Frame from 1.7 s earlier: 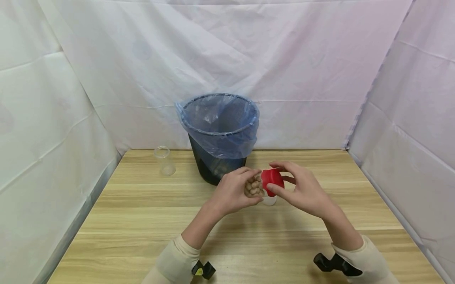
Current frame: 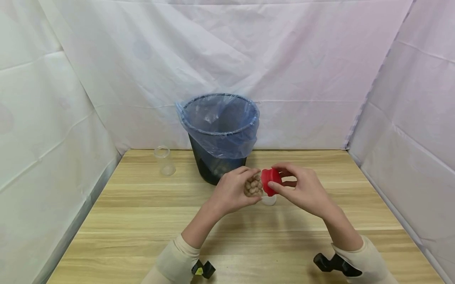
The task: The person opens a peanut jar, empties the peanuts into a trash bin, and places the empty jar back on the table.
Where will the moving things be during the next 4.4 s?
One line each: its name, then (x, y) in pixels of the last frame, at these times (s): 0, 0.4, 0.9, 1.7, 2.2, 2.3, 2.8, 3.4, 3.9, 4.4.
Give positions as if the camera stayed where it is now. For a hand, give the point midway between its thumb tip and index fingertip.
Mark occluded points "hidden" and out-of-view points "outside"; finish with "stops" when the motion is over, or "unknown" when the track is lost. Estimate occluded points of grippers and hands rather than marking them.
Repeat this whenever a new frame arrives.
clear peanut jar: (256, 185) (256, 185) (258, 185) (256, 185) (257, 183) (257, 182) (256, 179) (254, 177) stops
red jar lid: (272, 181) (271, 182) (273, 183) (272, 182) (279, 178) (280, 177) (289, 170) (288, 179) (288, 184) (286, 190)
left hand: (261, 187) (261, 187) (262, 187) (262, 187) (260, 185) (259, 184) (257, 181) stops
right hand: (271, 178) (269, 183) (271, 177) (269, 181) (277, 176) (279, 174) (286, 170) (284, 177) (284, 184) (283, 189)

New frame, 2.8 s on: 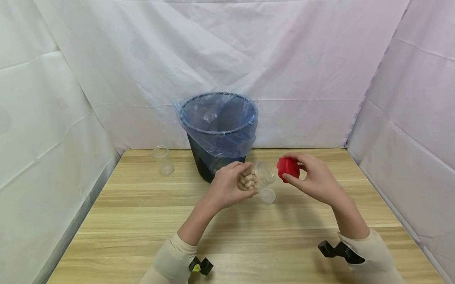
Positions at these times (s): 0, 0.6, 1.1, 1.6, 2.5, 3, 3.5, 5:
clear peanut jar: (255, 177) (253, 175) (254, 174) (254, 173) (253, 173) (253, 174) (222, 171) (174, 155)
red jar lid: (288, 169) (287, 177) (287, 183) (285, 189) stops
left hand: (256, 180) (254, 177) (255, 177) (255, 176) (255, 176) (254, 176) (224, 173) (174, 157)
right hand: (285, 168) (283, 176) (283, 182) (282, 188) (281, 189) (281, 186) (282, 182) (275, 159)

